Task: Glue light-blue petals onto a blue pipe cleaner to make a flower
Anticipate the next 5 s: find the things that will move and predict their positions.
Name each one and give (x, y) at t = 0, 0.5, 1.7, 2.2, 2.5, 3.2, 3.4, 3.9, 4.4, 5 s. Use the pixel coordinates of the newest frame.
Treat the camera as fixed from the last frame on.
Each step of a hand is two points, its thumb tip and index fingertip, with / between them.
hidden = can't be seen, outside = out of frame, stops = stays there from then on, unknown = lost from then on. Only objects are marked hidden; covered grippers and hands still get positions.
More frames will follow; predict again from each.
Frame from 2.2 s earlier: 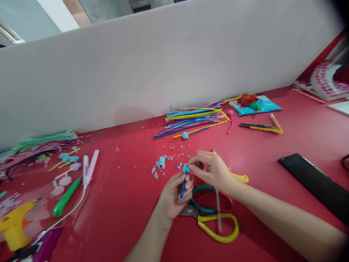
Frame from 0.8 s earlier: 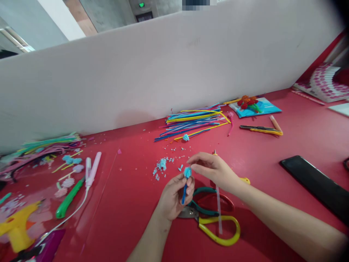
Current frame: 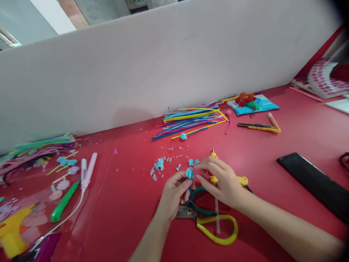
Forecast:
blue pipe cleaner with light-blue flower head: (190, 178) (191, 177) (191, 179) (193, 180) (192, 178) (196, 181) (200, 184) (199, 184) (200, 183) (192, 176)
left hand: (192, 179)/(193, 180) (192, 179)/(194, 182) (192, 182)/(194, 186) (194, 180)/(197, 183) (194, 180)/(197, 182) (198, 181)/(198, 186) (202, 185)/(201, 192) (203, 187)/(200, 193) (202, 187)/(199, 194) (194, 180)/(196, 184)
right hand: (200, 177)/(194, 171) (197, 180)/(192, 173) (199, 170)/(193, 168) (199, 171)/(198, 171) (210, 169)/(206, 164) (207, 188)/(201, 182) (207, 188)/(201, 183) (207, 185)/(203, 182) (208, 184)/(205, 183) (228, 171)/(228, 168)

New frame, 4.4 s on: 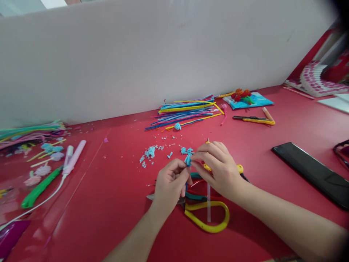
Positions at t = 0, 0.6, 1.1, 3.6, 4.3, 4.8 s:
blue pipe cleaner with light-blue flower head: (188, 164) (180, 157) (175, 156) (176, 156) (166, 152) (153, 150)
yellow hot glue gun with long glue stick: (209, 162) (209, 162) (215, 150) (210, 167) (208, 155) (208, 160)
left hand: (191, 168)/(187, 175) (182, 161)/(185, 166) (177, 158)/(178, 165) (178, 159)/(178, 167) (170, 156)/(171, 160) (158, 152)/(158, 156)
right hand: (196, 164)/(193, 162) (220, 157)/(220, 155) (212, 160)/(213, 156) (202, 176)/(208, 181) (223, 163)/(217, 156) (167, 155)/(168, 159)

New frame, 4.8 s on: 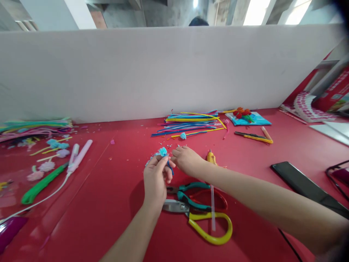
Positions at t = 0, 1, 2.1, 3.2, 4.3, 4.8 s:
blue pipe cleaner with light-blue flower head: (164, 155) (197, 172) (198, 173) (198, 173) (198, 173) (190, 167)
left hand: (169, 157)/(169, 162) (199, 175)/(197, 182) (202, 176)/(198, 183) (201, 177)/(199, 184) (198, 179)/(197, 187) (193, 171)/(194, 176)
right hand: (174, 161)/(174, 166) (207, 169)/(206, 172) (206, 175)/(203, 169) (206, 177)/(203, 171) (208, 174)/(205, 173) (222, 166)/(221, 161)

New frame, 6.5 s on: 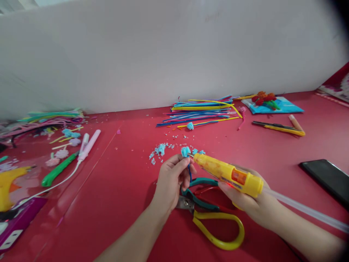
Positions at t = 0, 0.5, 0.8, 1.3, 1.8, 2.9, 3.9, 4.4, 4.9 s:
blue pipe cleaner with light-blue flower head: (186, 156) (186, 155) (186, 155) (178, 151) (180, 153) (189, 157) stops
yellow hot glue gun with long glue stick: (230, 175) (229, 174) (227, 174) (221, 162) (220, 171) stops
left hand: (188, 159)/(191, 165) (189, 159)/(190, 167) (189, 158)/(190, 165) (182, 155)/(185, 158) (184, 157)/(187, 159) (191, 161)/(193, 168) (195, 162)/(197, 171) (193, 161)/(194, 173) (192, 161)/(193, 173)
right hand: (219, 184)/(225, 190) (218, 184)/(224, 190) (217, 183)/(220, 186) (234, 171)/(227, 164) (203, 157)/(202, 158) (199, 155)/(200, 156) (200, 156)/(196, 156) (197, 161)/(193, 158) (197, 163)/(193, 159)

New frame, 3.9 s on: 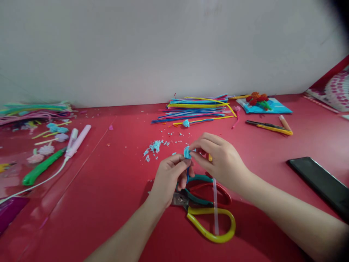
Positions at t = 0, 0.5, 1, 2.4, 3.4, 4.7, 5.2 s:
blue pipe cleaner with light-blue flower head: (187, 156) (185, 155) (185, 155) (180, 150) (182, 151) stops
yellow hot glue gun with long glue stick: (211, 159) (211, 159) (211, 159) (215, 161) (223, 162) stops
left hand: (190, 159)/(192, 168) (188, 157)/(189, 170) (188, 158)/(188, 170) (182, 154)/(188, 158) (184, 154)/(189, 161) stops
right hand: (195, 153)/(191, 153) (192, 158)/(189, 155) (192, 160)/(189, 156) (228, 168)/(222, 162) (216, 171)/(209, 170) (215, 171)/(213, 176) (215, 170)/(213, 175)

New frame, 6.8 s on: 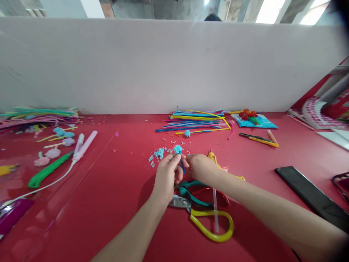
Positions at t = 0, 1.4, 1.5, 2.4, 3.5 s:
blue pipe cleaner with light-blue flower head: (178, 153) (192, 162) stops
left hand: (181, 155)/(185, 158) (192, 165)/(196, 172) stops
right hand: (184, 167)/(183, 162) (200, 154)/(198, 157) (199, 154)/(198, 156) (199, 156)/(196, 157) (201, 159)/(198, 159)

